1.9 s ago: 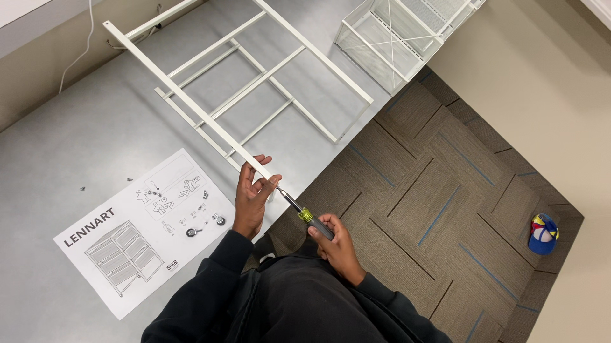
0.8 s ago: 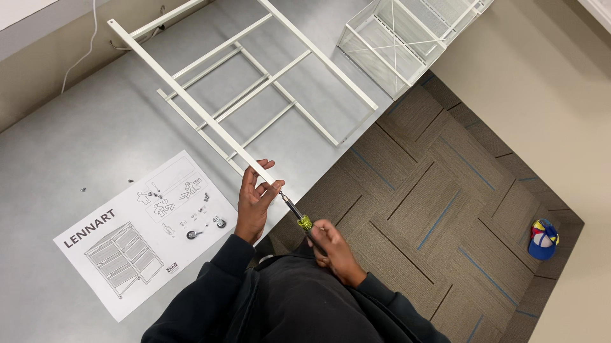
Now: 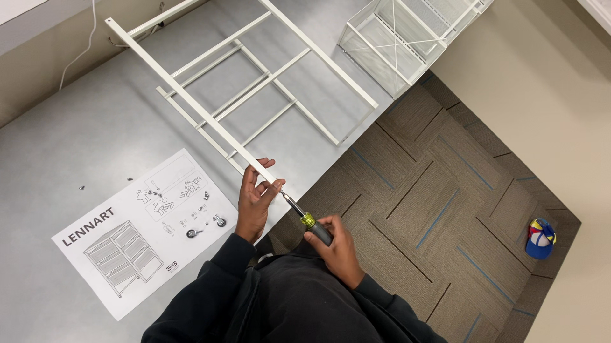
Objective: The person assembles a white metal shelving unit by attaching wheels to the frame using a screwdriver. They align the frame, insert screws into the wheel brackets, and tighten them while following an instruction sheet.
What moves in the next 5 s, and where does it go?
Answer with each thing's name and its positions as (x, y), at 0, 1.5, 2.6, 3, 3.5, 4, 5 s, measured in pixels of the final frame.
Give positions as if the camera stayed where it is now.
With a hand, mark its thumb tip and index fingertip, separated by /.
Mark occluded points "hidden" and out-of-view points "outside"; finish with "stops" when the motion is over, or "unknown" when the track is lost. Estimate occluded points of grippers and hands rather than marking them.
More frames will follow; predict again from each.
right hand: (304, 235)/(318, 225) (308, 232)/(319, 221) (314, 224)/(307, 229) (302, 235)/(316, 221) (318, 217)/(305, 233) (306, 229)/(313, 219) (305, 233)/(305, 223)

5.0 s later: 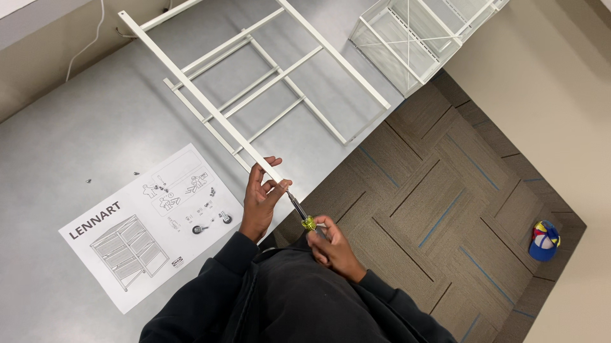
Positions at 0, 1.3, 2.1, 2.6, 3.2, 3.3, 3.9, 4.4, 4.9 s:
screwdriver with gray and yellow-green handle: (308, 224) (307, 242) (321, 242) (342, 237) (376, 198) (382, 189) (420, 159) (420, 151) (421, 145)
small metal screw: hidden hidden hidden hidden (314, 200) (340, 179) (383, 148) (385, 137) (384, 132)
left hand: (285, 182)/(273, 161) (260, 204)/(257, 194) (215, 208)/(211, 200) (218, 208)/(205, 194) (315, 203)/(314, 200) (338, 180)/(339, 178) (383, 148)/(379, 145) (384, 137)/(382, 135) (384, 132)/(382, 131)
right hand: (311, 234)/(311, 223) (306, 248)/(311, 247) (320, 248)/(328, 244) (340, 242)/(348, 242) (379, 204)/(376, 201) (386, 195)/(383, 192) (426, 167)/(418, 159) (425, 157)/(418, 154) (424, 147)/(419, 150)

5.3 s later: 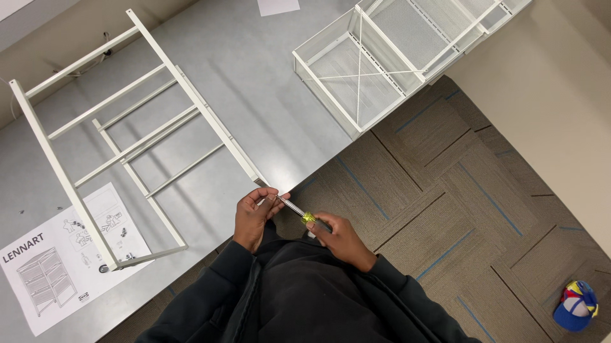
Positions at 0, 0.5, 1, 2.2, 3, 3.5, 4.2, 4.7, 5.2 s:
screwdriver with gray and yellow-green handle: (307, 218) (309, 216) (303, 219) (293, 210) (290, 207) (289, 209) (286, 215) (286, 217) (281, 220)
small metal screw: (278, 195) (275, 203) (271, 202) (263, 181) (263, 175) (263, 179) (260, 184) stops
left hand: (275, 194)/(277, 192) (271, 201)/(276, 200) (267, 200)/(272, 201) (264, 185)/(273, 181) (245, 159)/(250, 153) (260, 165)/(249, 149) (258, 170)/(248, 151) stops
right hand: (308, 222)/(306, 224) (307, 226)/(311, 212) (300, 228)/(306, 211) (289, 216)/(294, 212) (287, 224)/(302, 211) (287, 221)/(294, 214) (286, 228)/(295, 225) (300, 218)/(289, 232) (290, 225)/(291, 231)

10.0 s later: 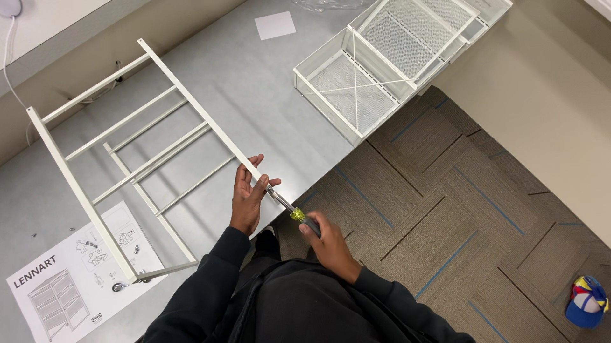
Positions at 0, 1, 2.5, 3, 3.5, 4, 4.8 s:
screwdriver with gray and yellow-green handle: (297, 214) (302, 211) (308, 203) (279, 242) (149, 244) (160, 259) (296, 181)
white metal shelving frame: (154, 160) (157, 161) (173, 152) (176, 153) (170, 153) (195, 158) (191, 155)
small metal screw: (269, 189) (273, 187) (283, 176) hidden hidden hidden hidden
left hand: (266, 175)/(256, 160) (270, 173)/(260, 157) (277, 166)/(267, 154) (261, 238)/(263, 232) (214, 279)/(218, 272) (192, 260)/(203, 255) (132, 273)/(143, 282)
right hand: (301, 226)/(305, 222) (300, 222)/(314, 211) (315, 209)/(309, 212) (270, 253)/(276, 255) (137, 271)/(150, 261) (142, 283)/(153, 265) (279, 209)/(275, 174)

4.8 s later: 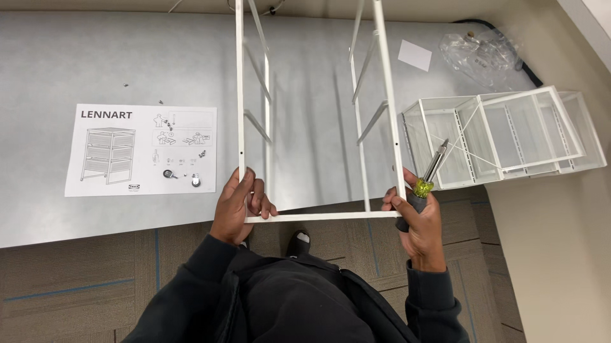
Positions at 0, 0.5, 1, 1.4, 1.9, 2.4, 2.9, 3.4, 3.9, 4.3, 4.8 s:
screwdriver with gray and yellow-green handle: (423, 188) (427, 194) (379, 193) (360, 201) (373, 186) (392, 166) (394, 167) (402, 165) (432, 160) (403, 189) (349, 225)
white metal shelving frame: (315, 110) (322, 114) (294, 104) (295, 106) (303, 104) (307, 105) (307, 105) (311, 105) (322, 97) stops
left hand: (250, 171)/(253, 184) (310, 167)/(311, 171) (374, 159)/(368, 157) (378, 159)/(377, 160) (382, 158)/(380, 160) (289, 143)/(287, 134) (242, 152)/(253, 162) (258, 161)/(263, 164) (286, 156)/(291, 159) (213, 175)/(212, 172) (199, 177)/(199, 176)
right hand: (393, 200)/(402, 171) (405, 199)/(407, 178) (367, 191)/(369, 186) (351, 190)/(352, 188) (369, 181)/(368, 174) (383, 164)/(377, 163) (383, 165)/(379, 162) (390, 161)/(389, 160) (418, 154)/(424, 154) (391, 177)/(394, 180) (337, 218)/(335, 220)

